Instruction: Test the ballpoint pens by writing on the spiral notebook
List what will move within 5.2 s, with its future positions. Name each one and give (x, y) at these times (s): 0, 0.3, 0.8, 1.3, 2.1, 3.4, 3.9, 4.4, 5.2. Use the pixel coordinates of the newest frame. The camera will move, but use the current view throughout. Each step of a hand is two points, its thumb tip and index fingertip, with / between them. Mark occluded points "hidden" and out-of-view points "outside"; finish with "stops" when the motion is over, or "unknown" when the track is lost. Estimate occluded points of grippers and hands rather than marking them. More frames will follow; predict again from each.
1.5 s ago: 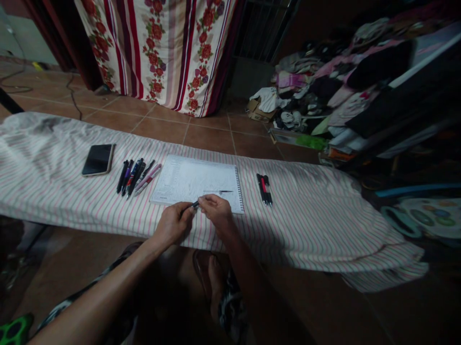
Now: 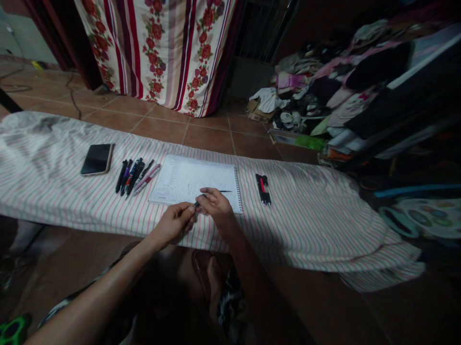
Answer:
black pen grip sleeve: (198, 203) (203, 199) (214, 192) (230, 197) (221, 195) stops
left hand: (199, 207)/(196, 218) (199, 208)/(198, 216) (199, 210)/(200, 208) (197, 207)/(197, 209) (195, 211)/(198, 214) (198, 211)/(196, 218) (199, 213)/(195, 222) (197, 212)/(195, 220) (200, 214)/(193, 225)
right hand: (198, 198)/(200, 192) (204, 195)/(205, 192) (216, 189)/(216, 185) (229, 192)/(229, 188) (230, 194)/(229, 193) (200, 198)/(202, 201) (200, 201)/(203, 202) (203, 199)/(205, 200) (202, 203)/(205, 206)

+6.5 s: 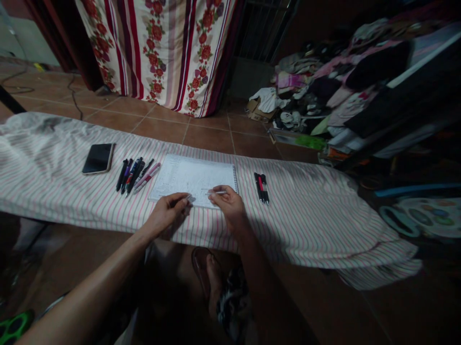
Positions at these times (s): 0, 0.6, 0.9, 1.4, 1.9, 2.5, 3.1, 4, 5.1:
clear ballpoint pen body: (187, 201) (177, 196) (176, 197) (170, 207) (165, 289) hidden hidden hidden hidden
short clear pen tube: (217, 193) (210, 197) (211, 195) (203, 213) (232, 283) hidden hidden hidden hidden
left hand: (191, 201)/(192, 200) (178, 195)/(179, 186) (178, 195)/(177, 190) (170, 209)/(172, 198) (164, 309)/(173, 271) unknown
right hand: (209, 194)/(213, 192) (207, 194)/(209, 194) (204, 193)/(207, 192) (201, 215)/(208, 211) (214, 294)/(221, 267) unknown

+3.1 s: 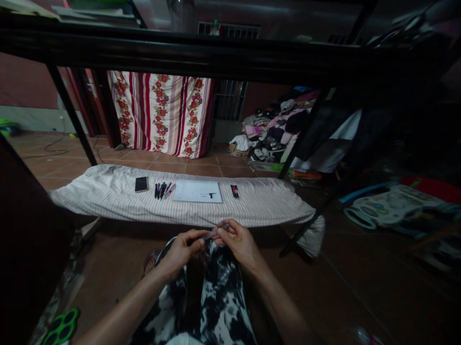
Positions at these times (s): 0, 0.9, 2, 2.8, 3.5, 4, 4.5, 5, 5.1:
short clear pen tube: (215, 231) (218, 236) (211, 243) (208, 239) (207, 236) (208, 235) (208, 236) stops
left hand: (208, 241)/(211, 235) (205, 246)/(209, 241) (197, 246)/(203, 240) (197, 247)/(201, 244) stops
right hand: (216, 229)/(218, 229) (219, 238)/(215, 235) (215, 238)/(216, 251) (211, 232)/(214, 246) (210, 234)/(207, 230) (210, 235)/(209, 233) (213, 237)/(208, 234) (215, 238)/(213, 237) (215, 238)/(212, 238)

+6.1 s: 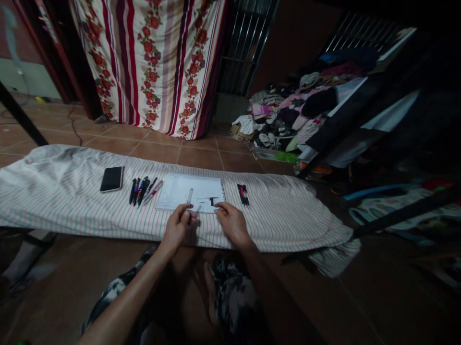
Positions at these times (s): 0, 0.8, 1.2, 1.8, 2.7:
short clear pen tube: (197, 242) (192, 195) (193, 194) (193, 194) (196, 196)
left hand: (192, 210)/(192, 208) (190, 198)/(190, 195) (190, 198)/(191, 195) (190, 198)/(189, 196) (196, 202)/(195, 201)
right hand: (216, 210)/(213, 206) (203, 202)/(202, 203) (204, 196)/(203, 197) (218, 190)/(217, 190) (201, 201)/(199, 202)

